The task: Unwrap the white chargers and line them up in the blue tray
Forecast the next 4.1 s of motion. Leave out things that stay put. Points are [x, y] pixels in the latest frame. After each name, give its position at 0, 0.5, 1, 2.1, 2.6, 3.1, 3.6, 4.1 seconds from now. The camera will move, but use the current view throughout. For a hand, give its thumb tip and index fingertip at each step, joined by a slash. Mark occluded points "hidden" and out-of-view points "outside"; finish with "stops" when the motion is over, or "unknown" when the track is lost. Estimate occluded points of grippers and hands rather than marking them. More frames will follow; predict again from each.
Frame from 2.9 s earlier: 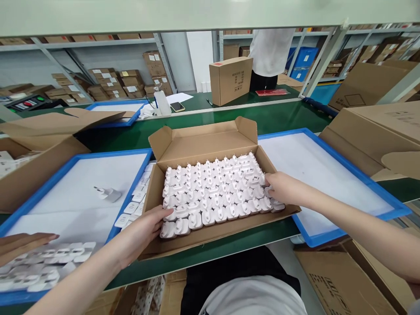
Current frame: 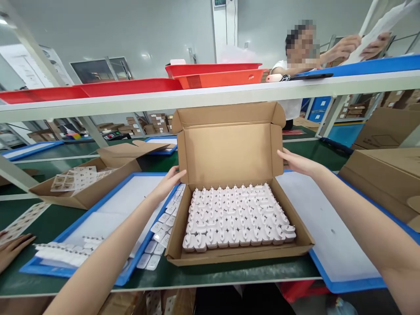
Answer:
cardboard box of white chargers: [235, 206] [234, 202] [235, 210] [258, 238] [246, 245] [245, 239] [243, 235] [240, 232]
left hand: [188, 170]/[188, 167] [186, 166]/[183, 162] [183, 192]/[182, 192] [161, 294]/[141, 248] [159, 288]/[172, 256] [175, 273]/[173, 245] [177, 271]/[173, 242] [192, 283]/[174, 248]
right hand: [274, 152]/[270, 150] [261, 109]/[262, 106] [311, 143]/[309, 144] unknown

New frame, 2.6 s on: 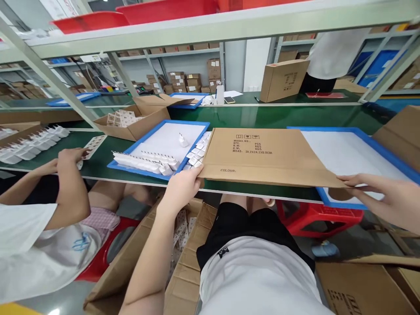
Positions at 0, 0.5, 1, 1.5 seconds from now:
left hand: [196, 177]/[203, 165] [204, 177]/[202, 161] [205, 177]/[202, 160] [215, 186]/[202, 164]
right hand: [356, 190]/[347, 185] [345, 191]/[340, 190] [329, 189]/[330, 182] [318, 197]/[316, 190]

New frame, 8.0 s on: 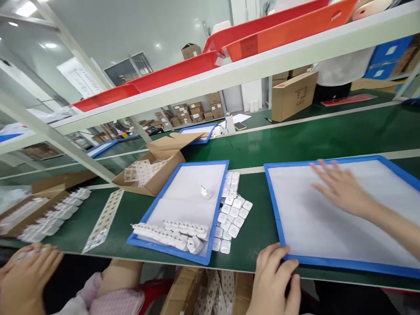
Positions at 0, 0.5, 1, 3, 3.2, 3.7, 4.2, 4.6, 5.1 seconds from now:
white charger: [206, 192] [247, 176] [281, 162] [264, 169] stops
white charger with exposed USB end: hidden hidden hidden hidden [213, 214] [254, 217] [307, 193] [307, 199] [307, 200]
plastic sheet of white square covers: hidden hidden hidden [245, 206] [245, 206] [245, 198] [331, 212] [322, 197] [322, 197]
left hand: [294, 277]/[301, 264] [230, 186]/[220, 182] [279, 164]/[272, 160] [210, 227]/[217, 232] [216, 217]/[212, 211] [268, 219]/[253, 212] [323, 198]/[307, 189] [314, 208]/[314, 193] [312, 207]/[312, 195]

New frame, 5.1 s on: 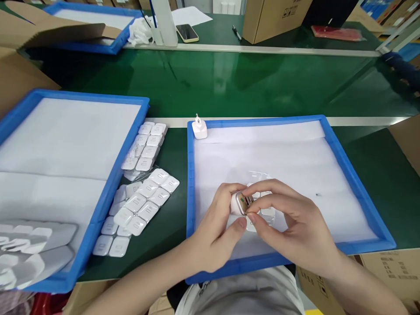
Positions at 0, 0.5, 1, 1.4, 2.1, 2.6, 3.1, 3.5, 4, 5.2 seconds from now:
left hand: [243, 213]/[249, 192] [241, 213]/[246, 195] [241, 216]/[246, 201] [240, 217]/[245, 203] [240, 215]/[243, 198] [247, 212]/[252, 191] [244, 212]/[256, 203] [241, 214]/[253, 203] [242, 216]/[252, 205] [239, 220]/[250, 198]
right hand: [253, 211]/[249, 220] [252, 212]/[248, 225] [250, 213]/[250, 225] [249, 214]/[249, 226] [249, 216]/[245, 226] [253, 209]/[249, 219] [250, 214]/[246, 224] [248, 218]/[244, 227] [247, 218]/[243, 227] [253, 211]/[252, 224]

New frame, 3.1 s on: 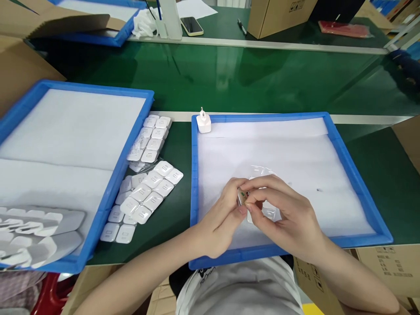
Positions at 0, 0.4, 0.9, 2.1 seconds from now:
left hand: [247, 201]/[258, 194] [244, 204]/[256, 193] [245, 205]/[255, 196] [242, 208]/[252, 188]

